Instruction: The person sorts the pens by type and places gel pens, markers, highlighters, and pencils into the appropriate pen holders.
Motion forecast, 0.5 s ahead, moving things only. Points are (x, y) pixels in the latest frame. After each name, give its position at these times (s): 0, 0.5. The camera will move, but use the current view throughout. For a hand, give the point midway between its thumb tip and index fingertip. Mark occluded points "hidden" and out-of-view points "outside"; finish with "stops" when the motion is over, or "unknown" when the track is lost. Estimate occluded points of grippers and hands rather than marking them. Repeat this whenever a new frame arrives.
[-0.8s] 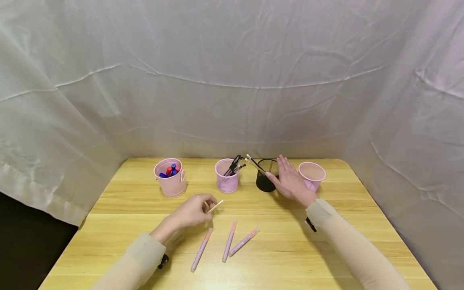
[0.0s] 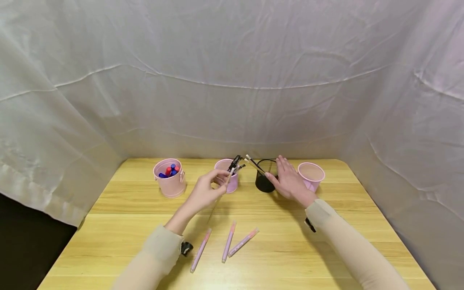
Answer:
wooden pencil with white eraser: (220, 197) (239, 169)
left hand: (230, 181) (237, 157)

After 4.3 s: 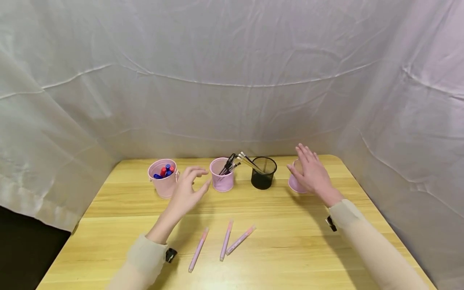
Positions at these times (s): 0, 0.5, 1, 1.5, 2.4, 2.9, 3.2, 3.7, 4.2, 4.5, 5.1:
purple highlighter with pink cap: (199, 250) (199, 250) (199, 250) (199, 249) (198, 241) (207, 224) (219, 215) (242, 193) (265, 171) (275, 160) (290, 154)
left hand: (210, 178) (210, 206) (209, 227) (210, 235) (210, 227) (217, 210) (227, 201) (245, 179) (264, 159) (271, 150) (285, 147)
right hand: (294, 156) (303, 161) (308, 164) (309, 166) unknown

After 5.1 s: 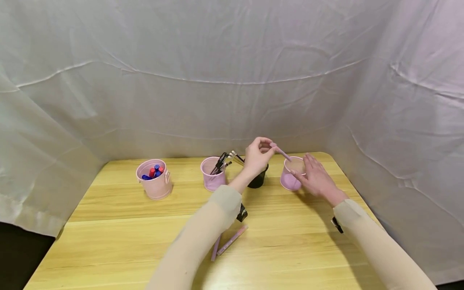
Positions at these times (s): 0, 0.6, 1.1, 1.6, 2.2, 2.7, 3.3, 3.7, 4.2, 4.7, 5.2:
purple highlighter with pink cap: (281, 152) (288, 167) (290, 172) stops
left hand: (276, 145) (286, 159) (290, 165) (288, 161) (287, 154) (274, 158) (244, 179) (232, 198) (225, 223) (226, 228) (222, 227)

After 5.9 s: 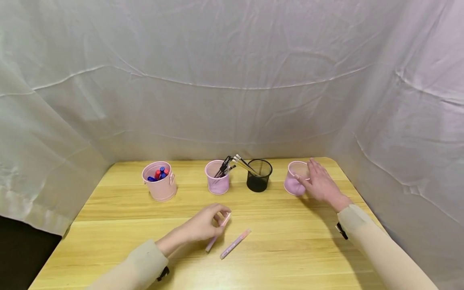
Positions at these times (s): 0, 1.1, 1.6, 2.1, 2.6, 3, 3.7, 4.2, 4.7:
purple highlighter with pink cap: (218, 233) (259, 190) (277, 167) (286, 155) (290, 162) (292, 167) (296, 175) stops
left hand: (228, 221) (263, 176) (274, 155) (280, 147) (285, 152) (287, 158) (291, 164) (290, 163) (285, 161)

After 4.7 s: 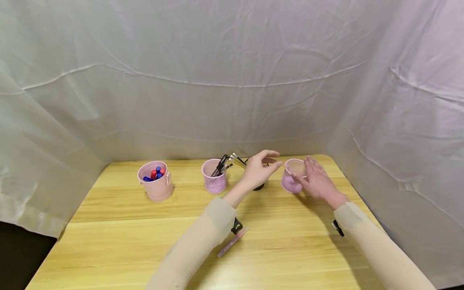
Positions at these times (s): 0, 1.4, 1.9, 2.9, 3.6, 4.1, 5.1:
purple highlighter with pink cap: (233, 242) (233, 242) (234, 242) (233, 238) (243, 225) (258, 210) (287, 167)
left hand: (281, 159) (254, 217) (250, 234) (245, 229) (253, 213) (264, 199) (281, 159)

